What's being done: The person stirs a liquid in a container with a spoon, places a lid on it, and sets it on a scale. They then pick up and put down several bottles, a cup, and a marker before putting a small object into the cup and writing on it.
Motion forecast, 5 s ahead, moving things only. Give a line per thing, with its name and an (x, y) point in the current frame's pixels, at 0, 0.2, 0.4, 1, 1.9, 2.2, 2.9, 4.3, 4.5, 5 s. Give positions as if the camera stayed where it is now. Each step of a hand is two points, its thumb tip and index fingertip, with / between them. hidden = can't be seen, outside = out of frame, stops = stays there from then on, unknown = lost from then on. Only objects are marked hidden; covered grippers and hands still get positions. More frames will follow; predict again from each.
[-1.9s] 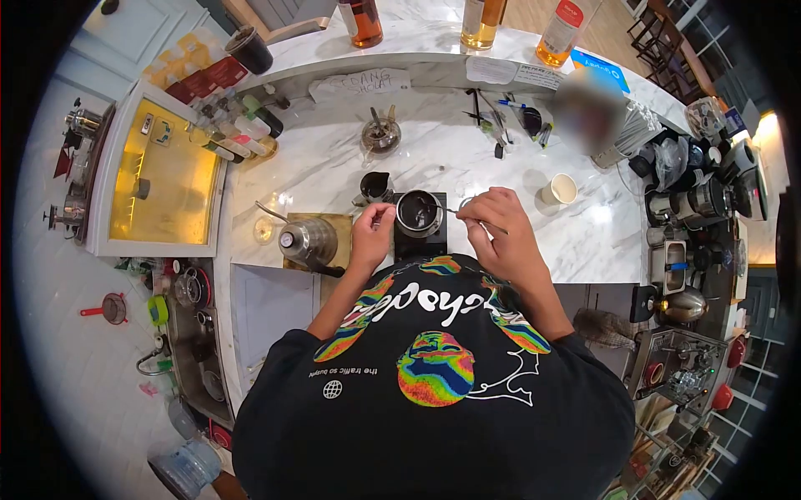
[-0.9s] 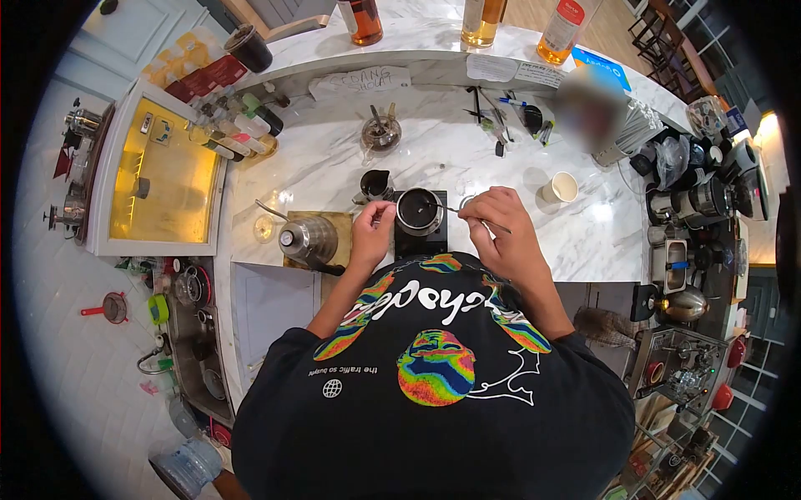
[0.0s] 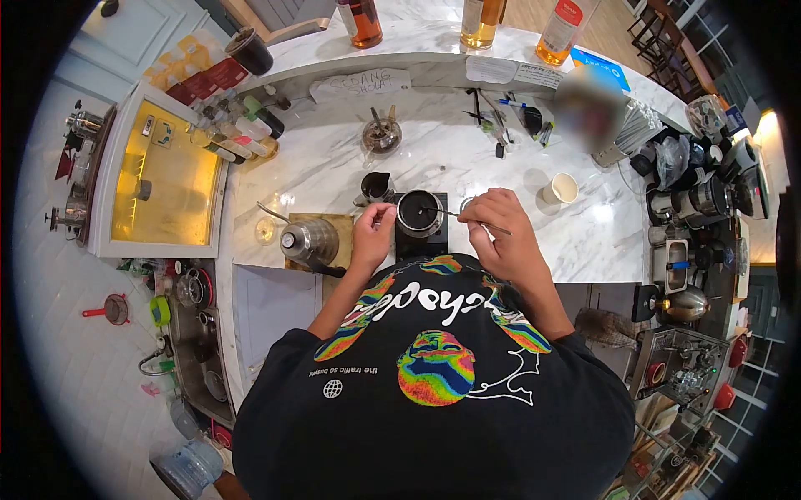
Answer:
long metal bar spoon: (463, 216) (464, 218) (463, 216) (464, 216) (465, 220) (465, 218) (465, 213) (463, 214) (462, 212) (478, 210)

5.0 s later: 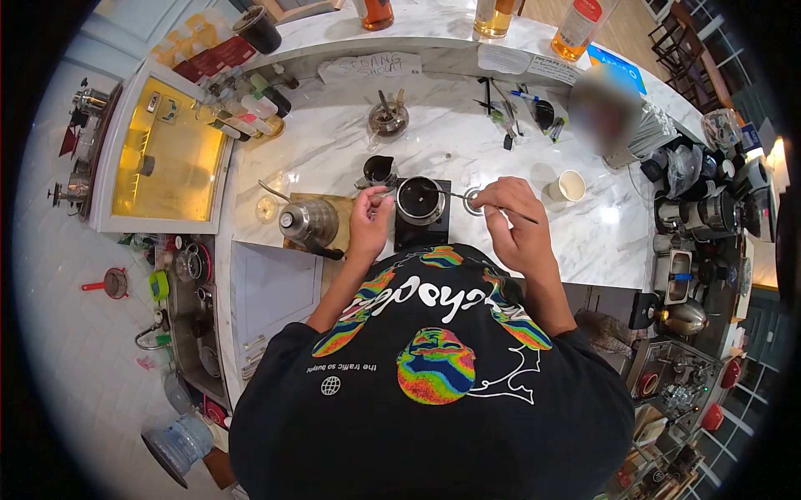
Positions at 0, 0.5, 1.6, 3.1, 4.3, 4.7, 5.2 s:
long metal bar spoon: (478, 201) (500, 168) (409, 144) stops
round metal lid: (474, 200) (474, 200) (474, 200) (476, 259) (408, 197) (412, 194) (419, 196)
left hand: (391, 196)/(386, 186) (376, 211)/(369, 202) (371, 225)/(365, 218) (365, 239)/(365, 229) (391, 200)/(393, 192) (391, 200)/(394, 190) (375, 212)/(372, 192)
right hand: (491, 208)/(483, 203) (538, 167)/(520, 165) (428, 148)/(423, 147) (474, 265)/(481, 251) (405, 214)/(409, 190) (403, 213)/(408, 188) (406, 226)/(428, 196)

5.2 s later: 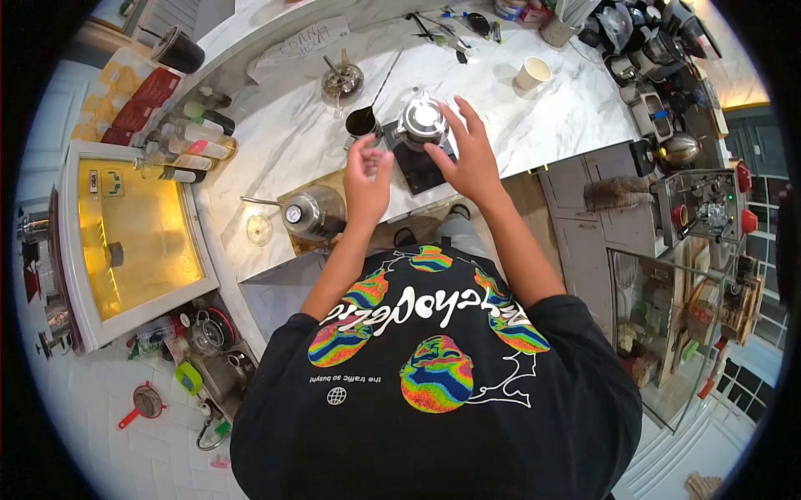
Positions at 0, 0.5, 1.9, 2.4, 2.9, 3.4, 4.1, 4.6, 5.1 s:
white paper cup: (533, 74) (533, 74) (520, 103) stops
black and green correction tape: (478, 24) (478, 24) (478, 24) (478, 24) (478, 31) (477, 32) (538, 55) (556, 47) (574, 64)
clear correction tape cap: hidden hidden hidden hidden hidden hidden (484, 41) (540, 32) (567, 52)
left hand: (389, 152)/(375, 136) (437, 178)/(431, 169) (494, 117)/(488, 113) (489, 59)/(482, 57) (485, 38)/(480, 27) (471, 47)/(465, 37) (486, 40)/(481, 37) (542, 31)/(529, 27) (568, 53)/(559, 47)
right hand: (432, 145)/(443, 103) (521, 138)/(532, 117) (546, 110)/(540, 86) (509, 27)/(504, 23) (494, 31)/(475, 20) (491, 35)/(476, 17) (544, 55)/(540, 44) (574, 40)/(559, 39) (586, 43)/(577, 57)

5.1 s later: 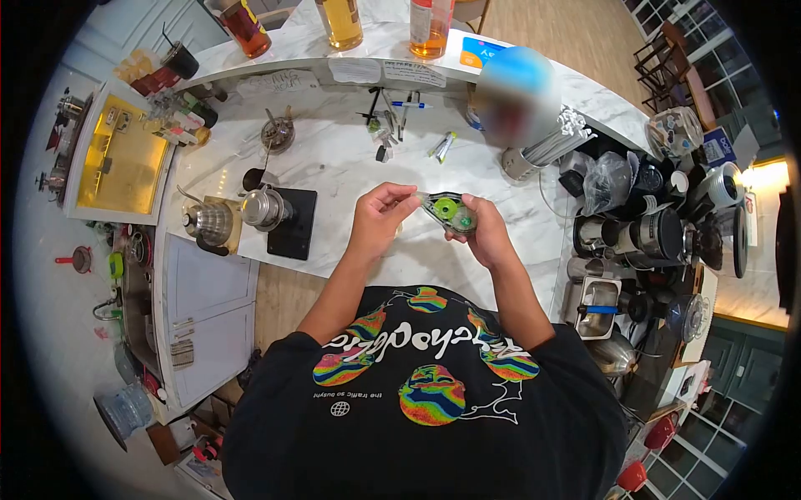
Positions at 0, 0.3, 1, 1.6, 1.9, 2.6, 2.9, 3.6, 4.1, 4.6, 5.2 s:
black and green correction tape: (448, 211) (440, 216) (410, 217) (392, 216) (391, 220) (391, 220) (391, 220) (391, 220) (391, 220) hidden hidden
green and silver stapler: (443, 146) (443, 146) (443, 146) (443, 146) (443, 146) (443, 146) (446, 151) (452, 163) (446, 222) (394, 221) (391, 220)
left hand: (416, 197)/(414, 186) (408, 203)/(405, 193) (364, 220)/(362, 213) (374, 227)/(370, 214) (365, 196)/(361, 191) (392, 155)/(388, 146) (389, 156)/(387, 152) (387, 169)/(378, 151) (367, 216)/(365, 202) (375, 223)/(373, 211) (376, 219)/(375, 210)
right hand: (464, 192)/(443, 205) (457, 197)/(436, 209) (401, 217)/(410, 204) (384, 219)/(393, 204) (398, 205)/(411, 197) (430, 174)/(443, 166) (427, 130)/(436, 124) (448, 169)/(458, 148) (442, 217)/(457, 199) (390, 217)/(404, 210) (388, 225)/(395, 223)

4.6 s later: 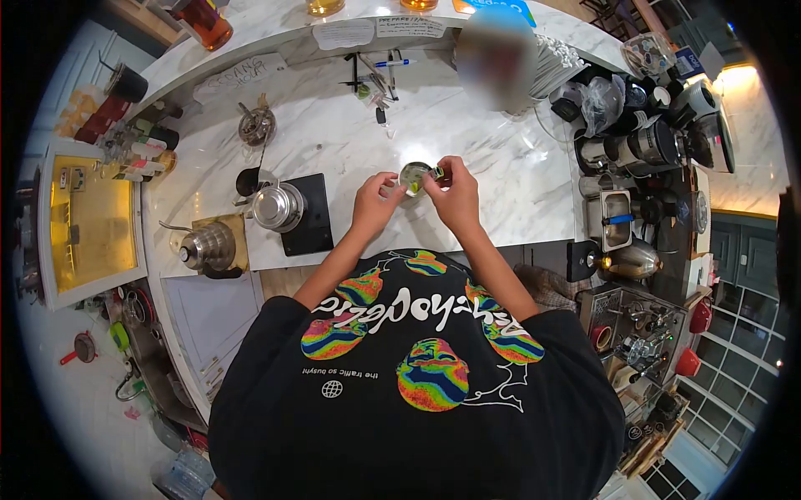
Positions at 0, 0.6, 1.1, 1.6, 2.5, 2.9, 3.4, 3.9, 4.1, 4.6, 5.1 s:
blue and white correction pen: (393, 62) (393, 62) (393, 62) (389, 76) (490, 152) (487, 153) (456, 181) (462, 191) (462, 190) (434, 165) (444, 170)
clear pen cap: hidden hidden hidden hidden hidden (410, 144) (399, 169) (425, 182) (429, 179) (425, 153) (455, 166)
left hand: (404, 187)/(396, 175) (404, 183)/(397, 174) (388, 162)/(381, 157) (387, 162)/(378, 156) (374, 84)/(371, 79) (410, 147)/(411, 133) (395, 173)/(398, 156) (415, 183)/(424, 168) (418, 179)/(425, 163) (392, 161)/(388, 143) (388, 178)/(387, 169)
right hand: (426, 174)/(439, 164) (421, 184)/(427, 180) (430, 112)/(435, 110) (399, 77)/(396, 68) (482, 154)/(482, 145) (488, 159)/(484, 140) (464, 186)/(452, 169) (457, 193)/(460, 182) (456, 194)/(458, 183) (436, 176)/(442, 165) (436, 172)/(441, 168)

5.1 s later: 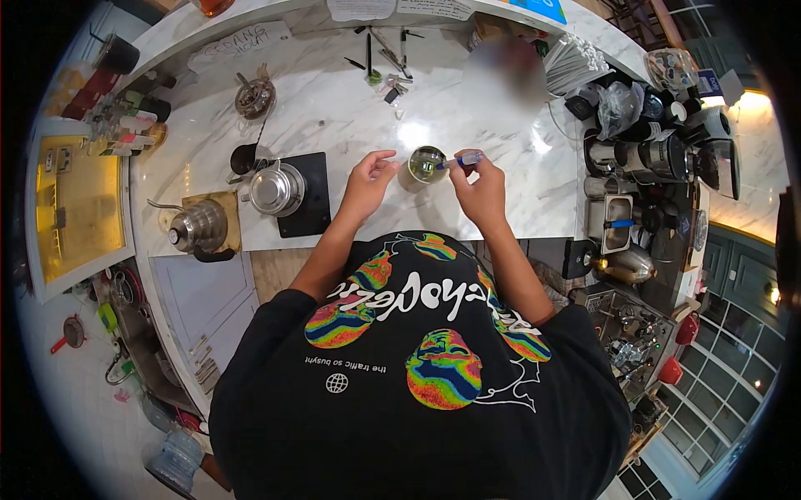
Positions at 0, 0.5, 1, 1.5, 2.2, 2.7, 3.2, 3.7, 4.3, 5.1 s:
blue and white correction pen: (458, 162) (443, 176) (445, 170) (441, 162) stops
clear pen cap: (471, 159) (448, 180) (448, 172) (450, 165) stops
white marker with black tip: (386, 47) (386, 47) (386, 47) (386, 47) (400, 48) (465, 105) (498, 115) (499, 128) (492, 138) (495, 145)
thin black pen: (369, 55) (369, 55) (369, 55) (369, 55) (369, 55) (369, 55) (369, 55) (358, 78) (360, 81) (365, 78)
left hand: (397, 164)/(395, 153) (394, 160)/(392, 152) (398, 146)/(395, 139) (398, 70)/(388, 64) (400, 54)/(388, 63) (451, 130)/(451, 130) (374, 60)/(365, 59) (367, 33)/(354, 32) (348, 56)/(349, 46) (363, 80)/(358, 78)
right hand: (450, 163)/(456, 159) (439, 178)/(441, 168) (442, 174)/(447, 161) (475, 139)/(482, 121) (482, 137)/(486, 126) (463, 100)/(456, 107) (500, 106)/(486, 111) (500, 123)/(488, 127) (492, 130)/(481, 133) (494, 135)/(484, 137)

